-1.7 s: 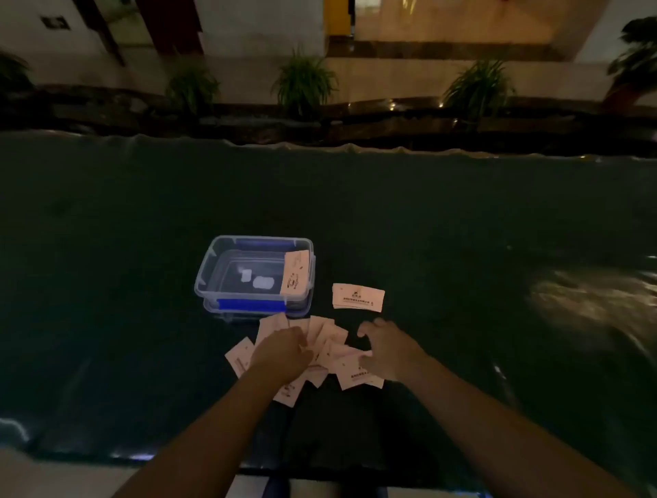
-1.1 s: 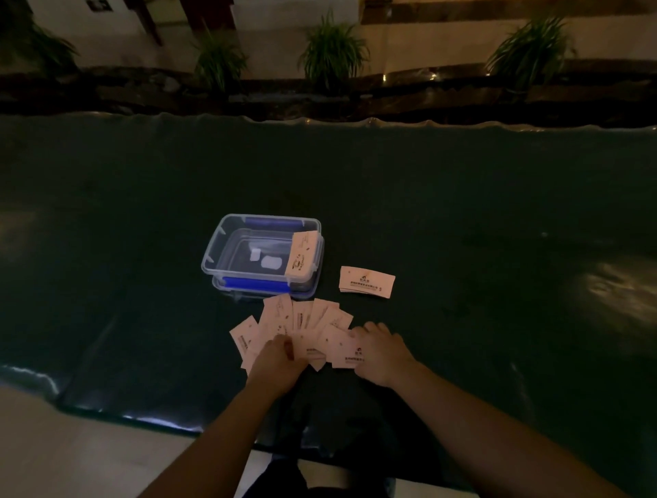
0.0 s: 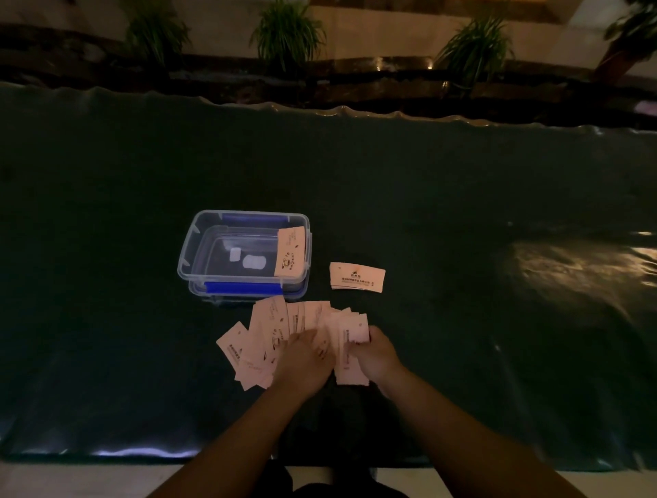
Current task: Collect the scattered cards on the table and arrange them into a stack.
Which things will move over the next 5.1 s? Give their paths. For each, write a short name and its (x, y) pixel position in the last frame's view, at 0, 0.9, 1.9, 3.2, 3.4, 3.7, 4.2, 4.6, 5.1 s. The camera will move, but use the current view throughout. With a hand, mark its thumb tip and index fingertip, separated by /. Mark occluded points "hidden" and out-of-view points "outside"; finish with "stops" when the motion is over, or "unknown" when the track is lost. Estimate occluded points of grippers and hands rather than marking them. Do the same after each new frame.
pink paper cards: (350, 347) (347, 344) (336, 340) (331, 344) (338, 346) (348, 346) (326, 340) (329, 346) (300, 346)
left hand: (330, 347)/(325, 340) (330, 357)/(320, 332) (333, 346)/(330, 330) (323, 361)/(325, 350) (327, 363)/(333, 352) (282, 358)/(285, 345) (329, 356)/(323, 346) (317, 360)/(311, 346) (263, 359)/(258, 348)
right hand: (350, 346)/(354, 334) (340, 339)/(352, 334) (324, 339)/(341, 327) (321, 343)/(330, 336) (329, 343)/(336, 335) (341, 340)/(346, 334) (320, 337)/(333, 324) (319, 345)/(333, 329) (294, 342)/(296, 330)

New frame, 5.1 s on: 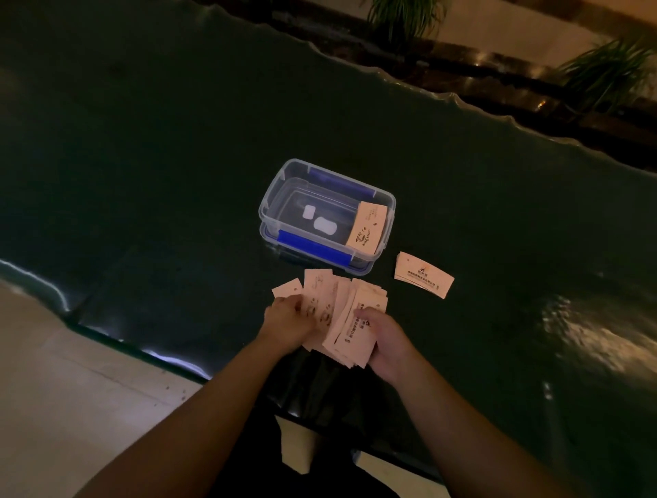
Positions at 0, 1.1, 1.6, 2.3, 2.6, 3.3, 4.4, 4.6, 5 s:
pink paper cards: (354, 322) (390, 339) (340, 343) (356, 331) (351, 326) (361, 333) (356, 317) (338, 315) (314, 312)
left hand: (314, 322)/(309, 309) (359, 353)/(360, 340) (324, 368)/(321, 354) (308, 336)/(307, 315) (315, 309)/(312, 287) (353, 327)/(352, 292) (304, 321)/(314, 289) (292, 309)/(278, 284) (310, 300)/(285, 301)
right hand: (351, 316)/(354, 305) (382, 335)/(386, 320) (331, 344)/(334, 309) (352, 325)/(364, 311) (350, 318)/(361, 305) (356, 327)/(380, 308) (348, 313)/(354, 293) (332, 309)/(338, 294) (297, 306)/(326, 287)

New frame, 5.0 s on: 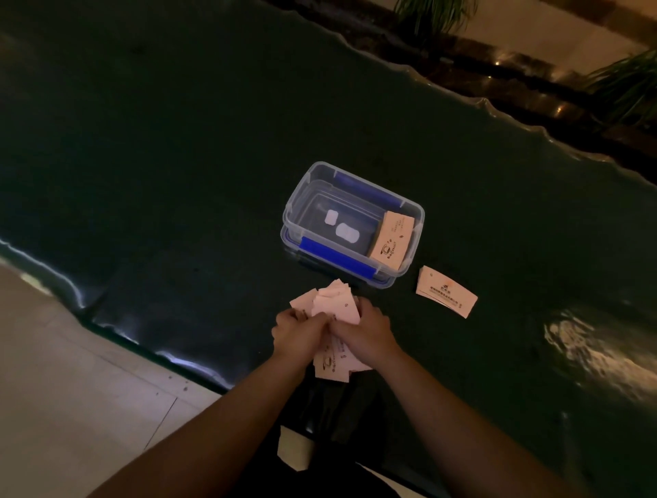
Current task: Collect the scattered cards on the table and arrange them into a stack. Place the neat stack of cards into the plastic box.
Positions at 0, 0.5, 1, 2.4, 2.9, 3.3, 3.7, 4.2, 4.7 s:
pink paper cards: (335, 327) (343, 331) (364, 322) (472, 290) (462, 291) (460, 289) (462, 295) (467, 320) (488, 333)
left hand: (333, 315)/(303, 311) (340, 309)/(335, 319) (376, 321)/(361, 308) (480, 292)/(457, 304) (463, 274)/(411, 269) (463, 268)/(440, 275) (471, 280)/(453, 288) (465, 324)/(445, 288) (486, 369)/(501, 309)
right hand: (319, 320)/(347, 299) (337, 318)/(349, 312) (365, 324)/(367, 298) (481, 292)/(494, 288) (476, 290)/(479, 294) (478, 284)/(479, 286) (484, 292)/(474, 294) (479, 333)/(475, 317) (461, 365)/(480, 310)

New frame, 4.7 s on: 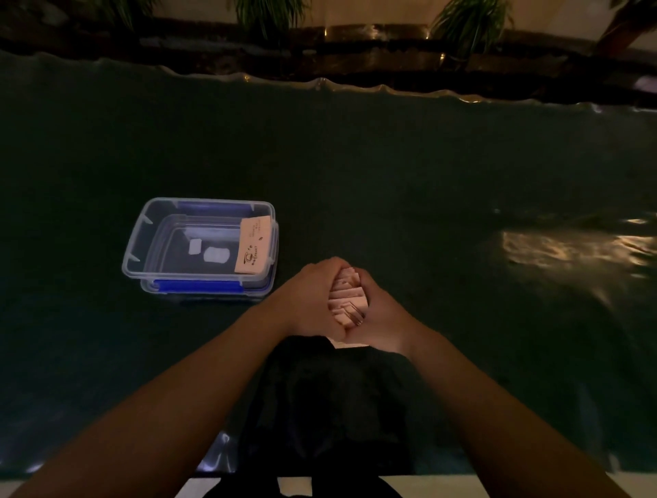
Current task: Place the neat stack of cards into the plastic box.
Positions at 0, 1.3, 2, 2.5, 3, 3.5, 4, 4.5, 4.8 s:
pink paper cards: (348, 300) (337, 302) (333, 304) (331, 306) (330, 306) (329, 306) (333, 299) (334, 305) (338, 306)
left hand: (350, 335)/(352, 272) (349, 333)/(333, 277) (346, 338)/(338, 284) (341, 341)/(329, 285) (345, 341)/(330, 283) (334, 343)/(328, 281) (334, 335)/(329, 278) (337, 347)/(332, 279) (344, 340)/(336, 281)
right hand: (338, 340)/(339, 280) (337, 340)/(343, 281) (323, 311)/(345, 275) (318, 310)/(340, 279) (325, 329)/(325, 316) (333, 307)/(330, 303) (382, 320)/(386, 310) (344, 334)/(349, 315) (325, 346)/(355, 274)

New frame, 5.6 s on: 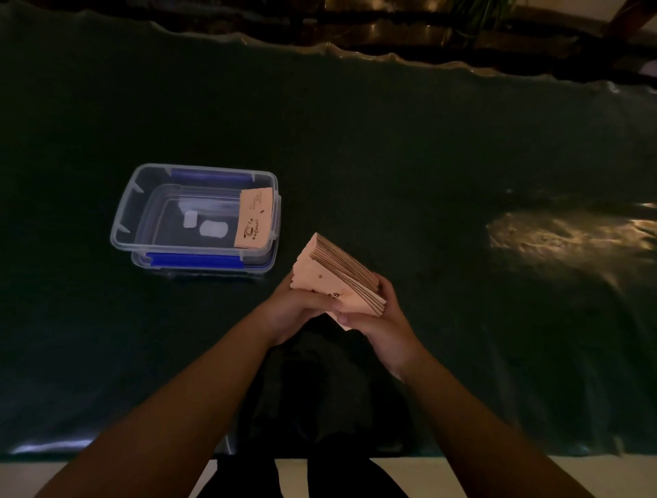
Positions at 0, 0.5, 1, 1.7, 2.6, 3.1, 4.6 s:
pink paper cards: (338, 280) (342, 298) (343, 298) (342, 294) (341, 296) (342, 297) (190, 203)
left hand: (336, 309)/(338, 268) (328, 329)/(317, 264) (328, 324)/(318, 268) (328, 322)/(318, 270) (325, 328)/(318, 270) (328, 327)/(320, 274) (193, 192)/(201, 195)
right hand: (338, 327)/(357, 280) (350, 331)/(373, 267) (355, 330)/(380, 271) (352, 324)/(370, 280) (355, 328)/(373, 258) (355, 331)/(363, 273) (182, 201)/(200, 200)

